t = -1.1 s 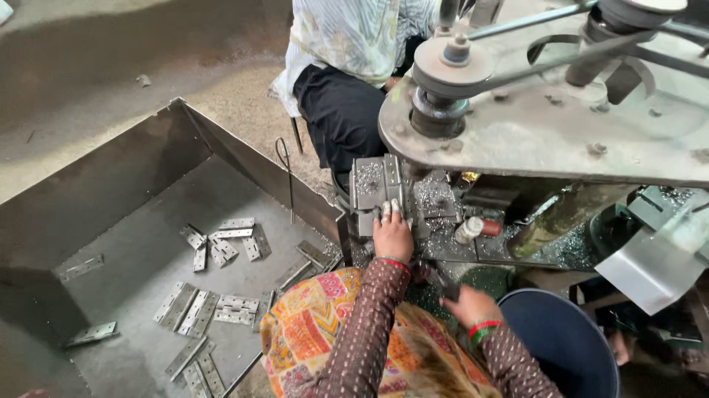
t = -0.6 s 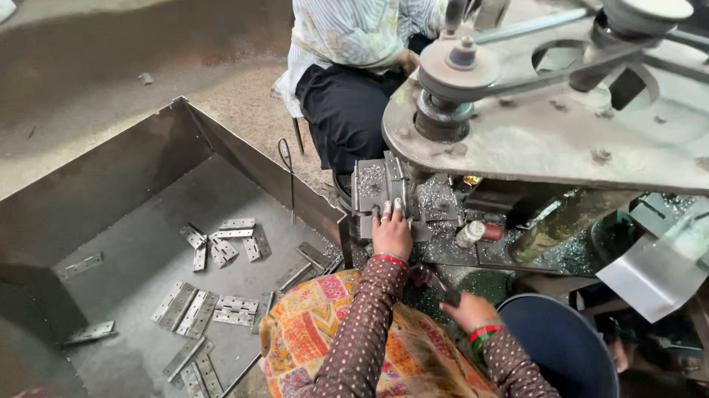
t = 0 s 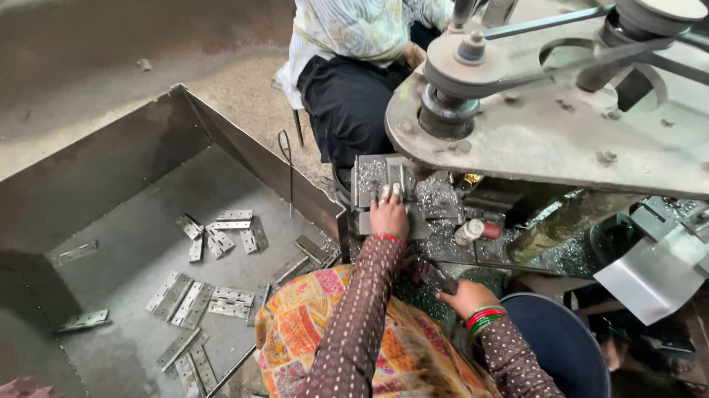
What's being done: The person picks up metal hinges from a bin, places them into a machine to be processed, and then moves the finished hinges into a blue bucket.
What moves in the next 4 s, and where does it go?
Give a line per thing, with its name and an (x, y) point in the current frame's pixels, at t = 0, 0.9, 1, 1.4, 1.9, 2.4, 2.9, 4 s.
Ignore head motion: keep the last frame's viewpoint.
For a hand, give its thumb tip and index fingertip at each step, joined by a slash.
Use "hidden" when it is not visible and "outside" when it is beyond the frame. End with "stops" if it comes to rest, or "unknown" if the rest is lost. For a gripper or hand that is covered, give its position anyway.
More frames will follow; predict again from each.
steel hinge: (395, 184) (408, 234) (413, 229) (401, 218) (403, 208) (400, 199) (399, 191) (291, 265)
machine lever with dark handle: (442, 280) (442, 285) (442, 286) (443, 286) (446, 289) (442, 286) (444, 286) (462, 279)
left hand: (405, 210)/(402, 210) (413, 250)/(414, 235) (418, 243)/(414, 232) (400, 229)/(387, 207) (411, 227)/(402, 220) (408, 221)/(402, 216) (402, 217)/(402, 216) (294, 278)/(289, 262)
right hand: (439, 299)/(456, 298) (438, 300)/(458, 299) (437, 300)/(456, 298) (439, 300)/(459, 300) (441, 304)/(461, 303) (439, 306)/(454, 307) (440, 305)/(458, 307) (452, 291)/(480, 291)

